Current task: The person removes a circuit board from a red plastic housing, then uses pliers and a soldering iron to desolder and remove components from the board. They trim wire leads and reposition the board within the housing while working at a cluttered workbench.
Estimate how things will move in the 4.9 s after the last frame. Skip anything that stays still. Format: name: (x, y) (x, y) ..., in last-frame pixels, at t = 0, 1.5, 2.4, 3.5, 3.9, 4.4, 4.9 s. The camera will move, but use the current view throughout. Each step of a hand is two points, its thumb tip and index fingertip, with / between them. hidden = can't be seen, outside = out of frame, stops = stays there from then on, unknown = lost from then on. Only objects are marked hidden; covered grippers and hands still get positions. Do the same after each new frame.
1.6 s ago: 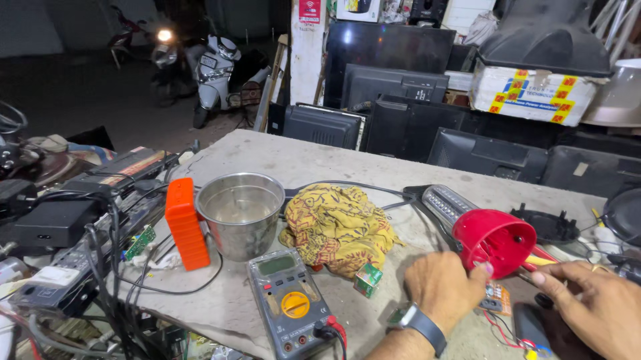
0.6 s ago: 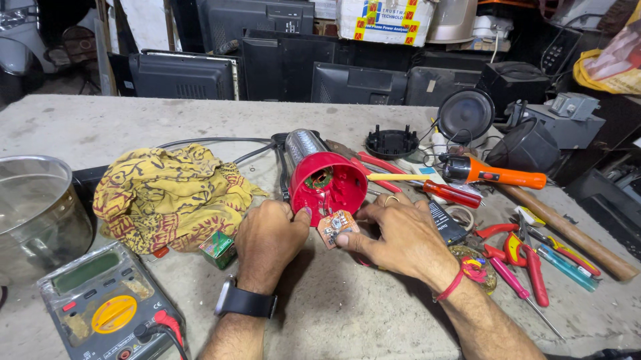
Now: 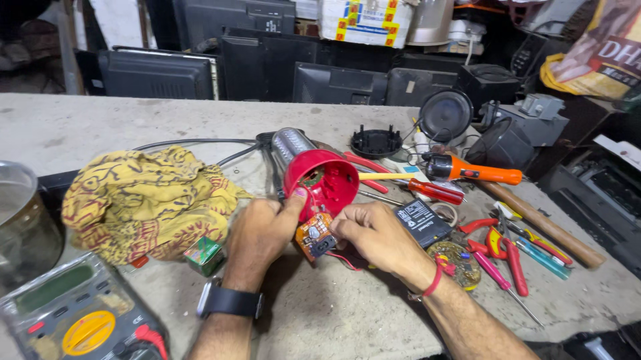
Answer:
red plastic lantern housing: (314, 174) (316, 180) (321, 181) stops
left hand: (299, 198)/(282, 226) (310, 214)/(296, 177) (310, 216)/(294, 171) (307, 211)/(299, 170) (306, 212)/(300, 171) (304, 212)/(298, 171) (309, 210)/(299, 174)
right hand: (334, 223)/(334, 239) (324, 204)/(315, 193) (419, 236)/(410, 232) (430, 224)/(417, 228) (428, 230)/(418, 228) (462, 206)/(475, 183) (315, 274)/(346, 224)

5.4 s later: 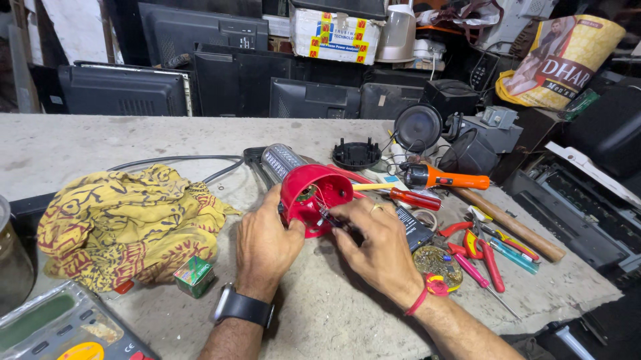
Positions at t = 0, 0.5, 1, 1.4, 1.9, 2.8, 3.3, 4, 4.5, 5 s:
red plastic lantern housing: (307, 189) (305, 188) (316, 191) (314, 196) (298, 198) stops
small circuit board: (330, 219) (319, 216) (334, 215) (345, 220) (321, 269) (286, 268) (304, 266) (308, 261) (312, 266) (313, 267)
red-handled knife: (491, 263) (491, 263) (491, 263) (491, 263) (491, 263) (491, 263) (498, 255) (443, 257) (343, 233) (339, 238)
left hand: (297, 219)/(283, 183) (291, 212)/(279, 185) (310, 201)/(299, 185) (312, 206)/(290, 192) (288, 225)/(261, 241) (285, 287)/(280, 260) (306, 288)/(302, 264) (316, 285)/(298, 256) (327, 290)/(310, 261) (328, 289)/(315, 259)
right hand: (337, 235)/(334, 212) (331, 242)/(323, 225) (344, 229)/(343, 213) (364, 223)/(363, 206) (337, 293)/(334, 284) (479, 278)/(486, 270) (484, 260)/(504, 255) (455, 258)/(446, 241) (328, 245)/(323, 241) (331, 251)/(321, 246)

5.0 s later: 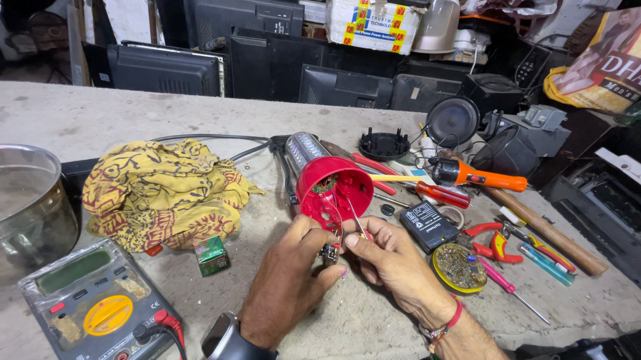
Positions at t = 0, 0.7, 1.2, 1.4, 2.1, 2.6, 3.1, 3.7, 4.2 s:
small circuit board: (332, 251) (325, 243) (323, 246) (322, 246) (340, 247) (345, 250) (343, 249) (340, 250) (320, 240)
red-handled knife: (360, 225) (366, 241) (367, 244) (373, 252) (394, 265) (383, 262) (385, 268) (398, 280) (340, 209)
left hand: (344, 274)/(334, 243) (325, 255)/(331, 235) (320, 255)/(328, 238) (321, 256)/(328, 237) (349, 278)/(341, 223) (352, 279)/(345, 223) (349, 277)/(344, 225) (348, 272)/(341, 224) (319, 245)/(316, 197)
right hand: (351, 238)/(341, 231) (372, 260)/(364, 248) (374, 263)/(369, 244) (372, 266)/(374, 242) (409, 287)/(411, 271) (400, 285)/(400, 270) (393, 285)/(396, 274) (400, 296)/(408, 284) (340, 216)/(339, 168)

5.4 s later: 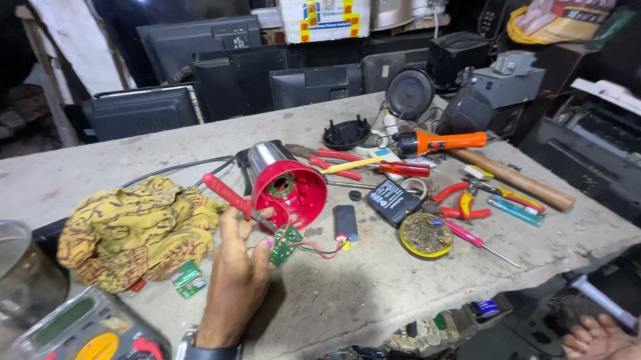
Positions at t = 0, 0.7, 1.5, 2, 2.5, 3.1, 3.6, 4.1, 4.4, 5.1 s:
red-handled knife: (236, 201) (232, 199) (241, 195) (244, 193) (247, 192) (259, 196) (273, 198) (315, 206) (291, 204) (259, 203)
light blue soldering iron: (601, 298) (635, 261) (434, 260) (387, 268) (386, 269) (390, 277) (390, 273) (415, 270) (411, 273) (386, 284)
left hand: (266, 243)/(243, 205) (264, 243)/(240, 204) (261, 241)/(237, 195) (265, 241)/(241, 197) (266, 242)/(244, 201) (268, 244)/(249, 199) (272, 246)/(258, 204) (280, 258)/(279, 210) (277, 254)/(263, 206) (272, 246)/(252, 209)
right hand: outside/(602, 304) outside (433, 270)/(441, 257) (382, 279)/(394, 262) (382, 281)/(392, 264) (385, 284)/(398, 269) (387, 282)/(400, 267) (418, 278)/(432, 269) (414, 285)/(426, 272) (381, 294)/(394, 274)

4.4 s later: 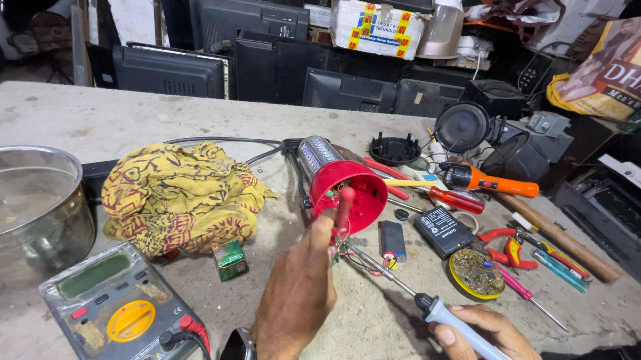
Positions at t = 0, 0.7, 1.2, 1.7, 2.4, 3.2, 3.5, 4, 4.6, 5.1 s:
small circuit board: (340, 248) (337, 255) (337, 261) (343, 256) (342, 239) (333, 257) (345, 266) (343, 263) (346, 264) (339, 265)
red-handled knife: (343, 212) (311, 203) (351, 280) (341, 310) (422, 288) (522, 277) stops
light blue soldering iron: (437, 311) (422, 319) (415, 322) (426, 323) (492, 300) (516, 302) (400, 253) (397, 251) (510, 284) (459, 268)
left hand: (324, 261)/(325, 209) (321, 252)/(312, 209) (318, 251)/(320, 209) (323, 245)/(307, 197) (329, 256)/(323, 195) (323, 236)/(321, 232) (331, 245)/(330, 240) (327, 247)/(330, 244) (326, 260)/(330, 259) (322, 258)/(327, 257)
right hand: (444, 325)/(457, 315) (421, 329)/(439, 312) (415, 332)/(436, 317) (369, 353)/(406, 329) (432, 305)/(478, 304) (438, 307)/(493, 305) (340, 290)/(377, 261) (341, 284)/(376, 262) (505, 323)/(517, 278) (473, 274)/(456, 266)

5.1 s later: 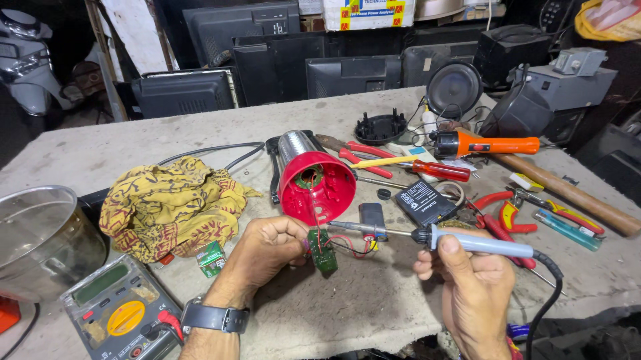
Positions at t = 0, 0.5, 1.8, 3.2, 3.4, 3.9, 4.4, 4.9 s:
small circuit board: (322, 250) (321, 251) (317, 244) (336, 238) (342, 237) (329, 243) (317, 238) (317, 238)
light blue soldering iron: (438, 238) (412, 241) (436, 245) (393, 213) (399, 216) (362, 219) (448, 251) (418, 254)
left hand: (303, 245)/(309, 244) (301, 250)/(308, 245) (282, 231)/(283, 238) (304, 235)/(307, 228) (318, 237)/(321, 233) (325, 231)/(328, 237) (303, 236)/(313, 233) (302, 236)/(312, 232)
right hand: (450, 243)/(438, 237) (422, 240)/(411, 244) (428, 264)/(433, 234) (361, 246)/(386, 198) (364, 244)/(392, 197) (335, 262)/(349, 219) (451, 268)/(465, 245) (426, 257)/(427, 249)

